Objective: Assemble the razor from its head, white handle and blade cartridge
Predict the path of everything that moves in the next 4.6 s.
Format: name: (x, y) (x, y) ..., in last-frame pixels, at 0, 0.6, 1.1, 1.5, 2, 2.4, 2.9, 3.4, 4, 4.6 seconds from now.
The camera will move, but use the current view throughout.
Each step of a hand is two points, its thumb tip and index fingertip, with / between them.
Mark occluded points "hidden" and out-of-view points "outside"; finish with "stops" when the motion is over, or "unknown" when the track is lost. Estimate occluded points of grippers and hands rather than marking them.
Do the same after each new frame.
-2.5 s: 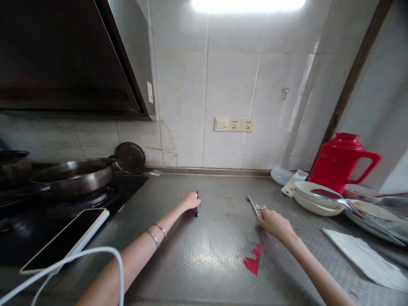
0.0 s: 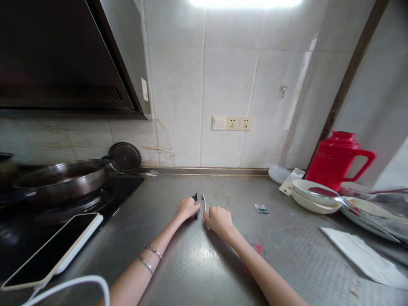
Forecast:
clear case of blade cartridges: (262, 210) (262, 210) (264, 210) (255, 206) (222, 204) (219, 206) (213, 202) stops
left hand: (198, 205)/(195, 211) (191, 189)/(187, 196) (192, 187)/(188, 193) (198, 189)/(195, 190) (217, 211)/(215, 196) (216, 214)/(214, 201) (212, 208)/(209, 200) (212, 209)/(209, 201) (207, 205)/(205, 199) (180, 197)/(179, 204)
right hand: (207, 211)/(212, 216) (270, 212)/(257, 199) (272, 215)/(259, 202) (261, 210)/(252, 196) (229, 210)/(219, 193) (225, 212)/(217, 195) (231, 206)/(227, 191) (232, 206)/(228, 194) (234, 202)/(232, 195) (238, 200)/(241, 206)

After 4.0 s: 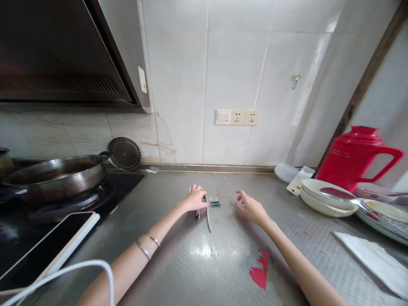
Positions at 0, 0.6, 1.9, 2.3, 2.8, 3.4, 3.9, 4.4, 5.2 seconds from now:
black and silver razor handle: (199, 213) (199, 213) (199, 202) (192, 191) (187, 191) (190, 194) (191, 195) (191, 195) (189, 189)
dark razor head: (196, 195) (196, 195) (198, 194) (193, 184) (192, 186) (193, 189) (196, 190) (196, 190) (196, 182)
left hand: (209, 205)/(207, 198) (181, 196)/(179, 202) (199, 202)/(196, 205) (195, 188)/(195, 193) (190, 188)/(193, 191) (192, 191)/(193, 193) (194, 190)/(196, 195) (194, 190)/(195, 195) (194, 182)/(195, 189)
right hand: (237, 203)/(236, 194) (242, 200)/(245, 207) (243, 200)/(245, 207) (243, 200)/(245, 207) (242, 200)/(245, 207) (242, 200)/(245, 207) (242, 201)/(245, 207) (242, 200)/(245, 207) (210, 187)/(207, 181)

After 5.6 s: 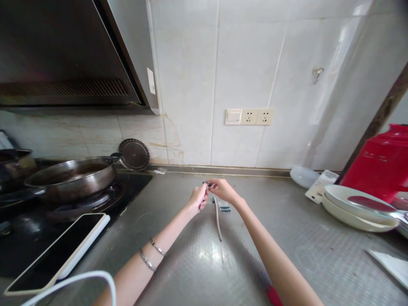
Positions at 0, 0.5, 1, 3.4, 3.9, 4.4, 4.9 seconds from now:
black and silver razor handle: (203, 197) (204, 199) (203, 199) (205, 189) (197, 183) (197, 184) (201, 185)
dark razor head: (207, 183) (208, 184) (207, 184) (206, 177) (206, 190) (203, 198) (207, 199)
left hand: (207, 185)/(207, 193) (208, 186)/(208, 195) (207, 185)/(208, 194) (205, 182)/(207, 192) (198, 175)/(200, 185) (198, 175)/(200, 184) (202, 177)/(205, 183)
right hand: (211, 189)/(204, 183) (213, 189)/(207, 187) (213, 187)/(206, 185) (210, 180)/(206, 177) (207, 192)/(203, 190) (206, 196)/(203, 191) (214, 199)/(216, 204)

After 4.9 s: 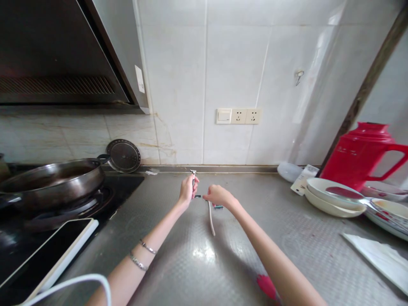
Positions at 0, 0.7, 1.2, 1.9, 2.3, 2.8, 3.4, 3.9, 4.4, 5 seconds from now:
black and silver razor handle: (193, 184) (200, 188) (205, 184) (209, 185) (209, 185) (210, 185) (207, 186) (208, 187) (211, 186) (212, 186)
white toothbrush: (210, 214) (212, 204) (237, 169) (234, 173) (233, 177) (235, 175) (237, 175) (233, 177) (234, 174) (237, 174)
left hand: (194, 175)/(198, 182) (207, 182)/(207, 181) (213, 184)/(210, 180) (215, 188)/(216, 184) stops
right hand: (207, 197)/(209, 202) (214, 204)/(213, 205) (239, 172)/(233, 176) (235, 175)/(232, 177) (234, 178)/(231, 180) (235, 177)/(232, 179) (238, 178)/(235, 181) (235, 179)/(232, 181) (234, 177)/(232, 178) (237, 176)/(235, 178)

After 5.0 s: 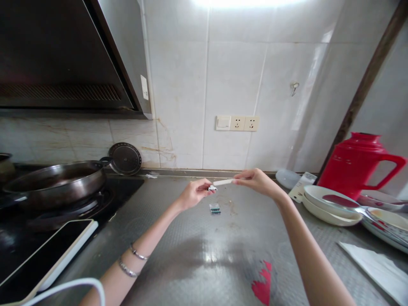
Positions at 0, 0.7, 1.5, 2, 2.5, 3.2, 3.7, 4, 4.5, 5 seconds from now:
black and silver razor handle: (210, 190) (206, 191) (201, 189) (199, 190) (200, 189) (203, 191) (202, 189) stops
white toothbrush: (233, 180) (234, 182) (224, 170) (214, 196) (216, 197) (213, 197) (219, 193) (217, 194) (218, 187) (214, 182)
left hand: (213, 194)/(212, 190) (212, 193)/(211, 190) (207, 186)/(204, 184) (201, 182)/(203, 186) (205, 182)/(205, 186) (209, 185)/(207, 188) (209, 182)/(207, 185) (209, 182)/(207, 185) stops
right hand: (233, 182)/(232, 184) (234, 184)/(232, 185) (225, 178)/(218, 165) (211, 200)/(211, 187) (212, 202)/(214, 188) (213, 207)/(213, 189) (214, 201)/(215, 185) (213, 201)/(214, 185) (217, 201)/(218, 181) (217, 203)/(214, 178)

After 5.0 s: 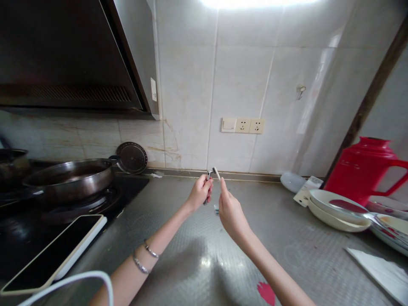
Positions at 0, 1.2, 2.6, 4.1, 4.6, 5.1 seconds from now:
white toothbrush: (221, 183) (238, 166) (233, 177) (234, 171) (235, 172) (237, 173)
right hand: (224, 203)/(221, 179) (238, 167)/(235, 174) (230, 178)/(233, 184) (232, 172)/(231, 174) unknown

